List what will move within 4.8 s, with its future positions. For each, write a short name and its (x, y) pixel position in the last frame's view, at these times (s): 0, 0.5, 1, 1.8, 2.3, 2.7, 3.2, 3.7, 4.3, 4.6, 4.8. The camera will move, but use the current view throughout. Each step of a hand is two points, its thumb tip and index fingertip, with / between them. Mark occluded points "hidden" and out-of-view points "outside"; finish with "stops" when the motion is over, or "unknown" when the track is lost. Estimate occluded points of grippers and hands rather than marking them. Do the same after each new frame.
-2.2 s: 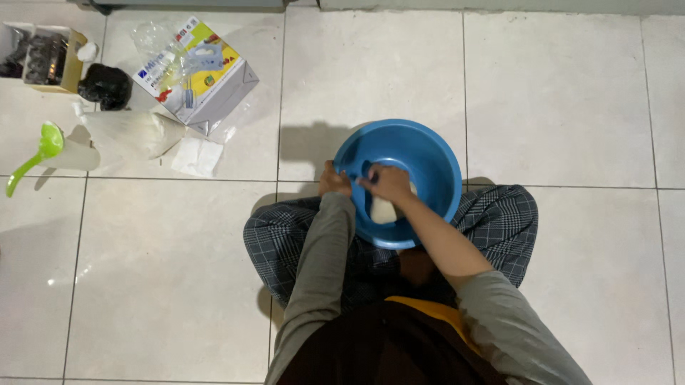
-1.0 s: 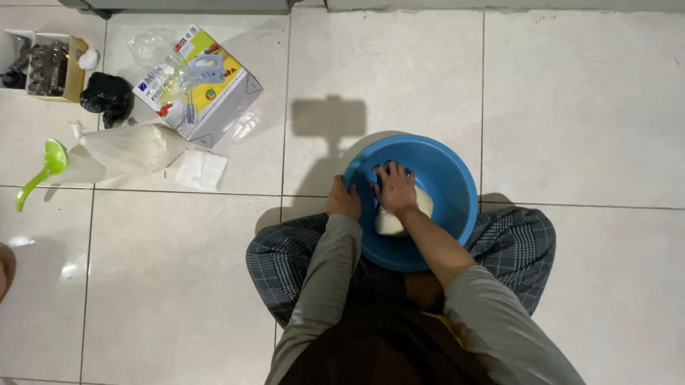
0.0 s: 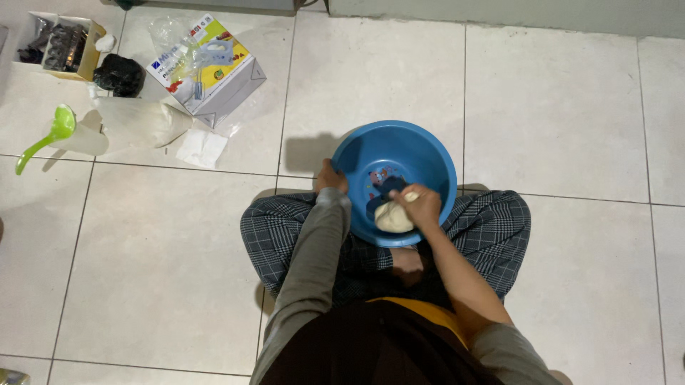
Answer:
ball of white dough: (396, 215) (397, 190) (394, 179) (387, 183) (374, 213) (374, 208) (376, 190) (376, 207) (388, 209) (393, 167) (391, 178)
right hand: (391, 194)/(401, 196) (381, 191)/(386, 186) (364, 199)/(364, 180) (406, 147)/(405, 159) (357, 208)/(366, 208) (358, 200)/(360, 191) (362, 160)/(368, 166) (359, 184)/(363, 183) (395, 212)/(392, 196) (395, 185)/(388, 179) (387, 200)/(382, 195)

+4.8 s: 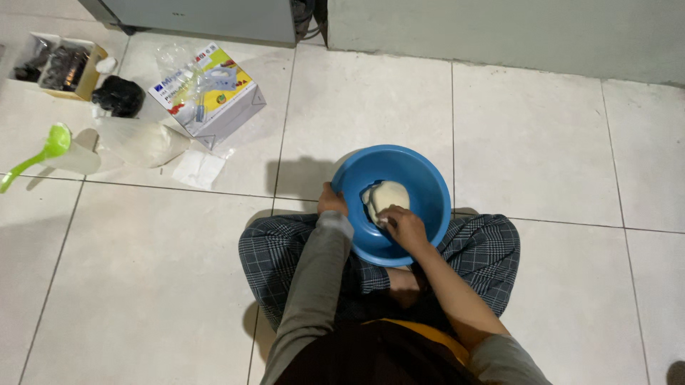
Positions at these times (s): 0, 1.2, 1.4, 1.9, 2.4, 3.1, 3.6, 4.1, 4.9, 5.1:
ball of white dough: (387, 202) (378, 219) (377, 214) (377, 214) (375, 237) (380, 205) (374, 222) (369, 231) (373, 216) (372, 229)
right hand: (384, 224)/(378, 218) (354, 217)/(360, 213) (358, 194)/(362, 196) (360, 195)/(366, 186) (375, 243)/(370, 225) (374, 228)/(368, 218) (371, 199)/(373, 196) (355, 233)/(359, 217) (366, 191)/(370, 188) (363, 219)/(367, 202)

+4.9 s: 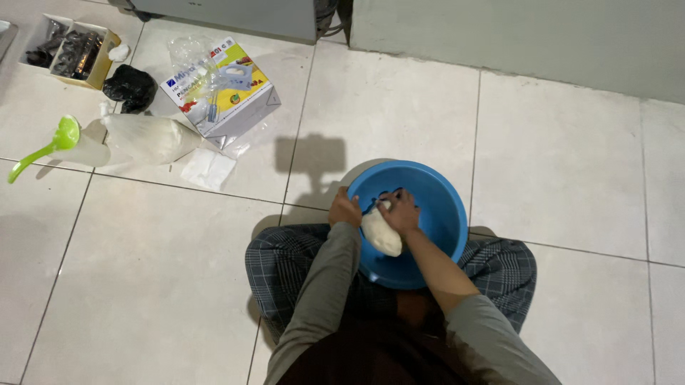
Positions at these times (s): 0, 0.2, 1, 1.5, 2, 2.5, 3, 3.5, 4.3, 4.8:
ball of white dough: (382, 230) (380, 244) (393, 208) (386, 233) (377, 247) (383, 254) (382, 230) (385, 232) (407, 226) (395, 236)
right hand: (377, 204)/(381, 199) (372, 234)/(377, 216) (398, 219)/(396, 204) (400, 212)/(403, 213) (370, 221)/(373, 231) (362, 258)/(366, 240) (368, 209)/(374, 207) (375, 205)/(369, 206) (407, 226)/(422, 202) (379, 219)/(394, 208)

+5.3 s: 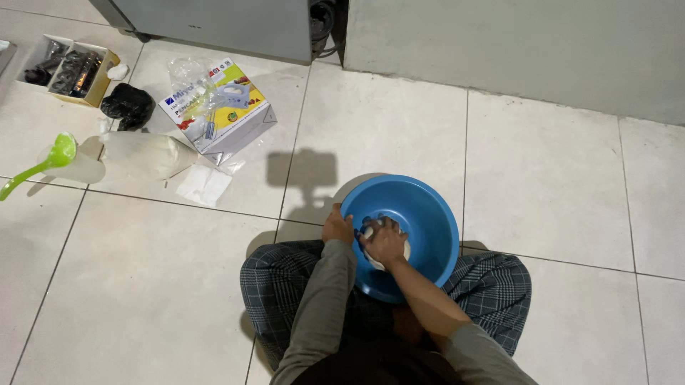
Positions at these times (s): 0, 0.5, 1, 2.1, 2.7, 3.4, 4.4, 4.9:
ball of white dough: (385, 246) (387, 231) (387, 243) (395, 239) (383, 238) (394, 252) (389, 246) (391, 270)
right hand: (357, 235)/(365, 227) (374, 205)/(374, 207) (374, 221)/(377, 219) (394, 249)/(391, 242) (373, 240)/(369, 212) (383, 252)/(366, 245) (368, 226)/(371, 215) (366, 277)/(381, 261)

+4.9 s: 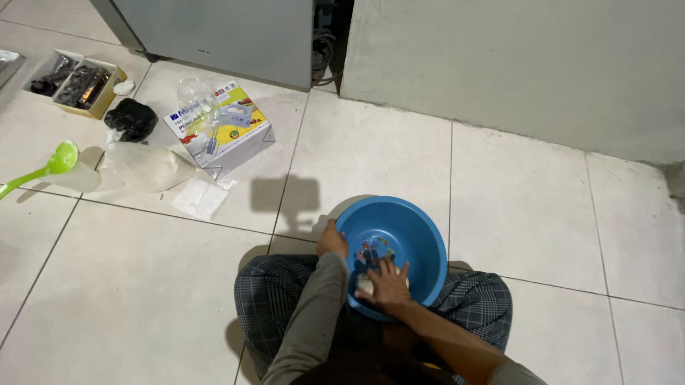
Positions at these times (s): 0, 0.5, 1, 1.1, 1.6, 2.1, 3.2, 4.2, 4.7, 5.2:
ball of white dough: (380, 287) (376, 266) (373, 272) (372, 279) (379, 288) (374, 269) (378, 288) (373, 265) (377, 286) (373, 259)
right hand: (356, 293)/(370, 278) (354, 246)/(366, 245) (362, 245)/(369, 244) (364, 255)/(365, 258) (348, 290)/(353, 269) (353, 250)/(359, 249) (354, 292)/(369, 281) (364, 238)/(369, 236) (359, 288)/(367, 276) (367, 229)/(372, 229)

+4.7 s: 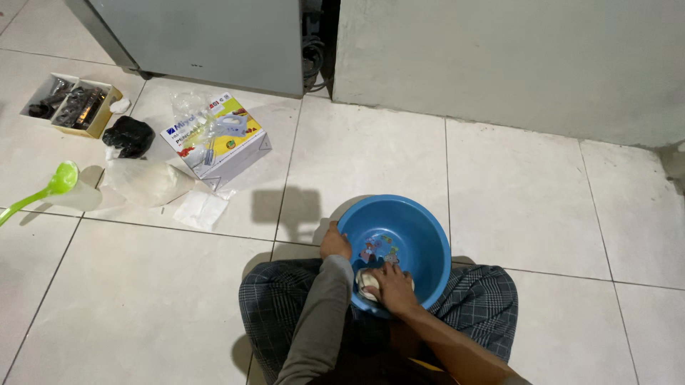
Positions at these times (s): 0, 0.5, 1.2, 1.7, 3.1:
ball of white dough: (381, 284) (376, 258) (378, 276) (382, 264) (373, 258)
right hand: (364, 287)/(370, 275) (368, 229)/(373, 228) (367, 261)/(368, 250) (381, 263)/(387, 248) (353, 246)/(362, 241)

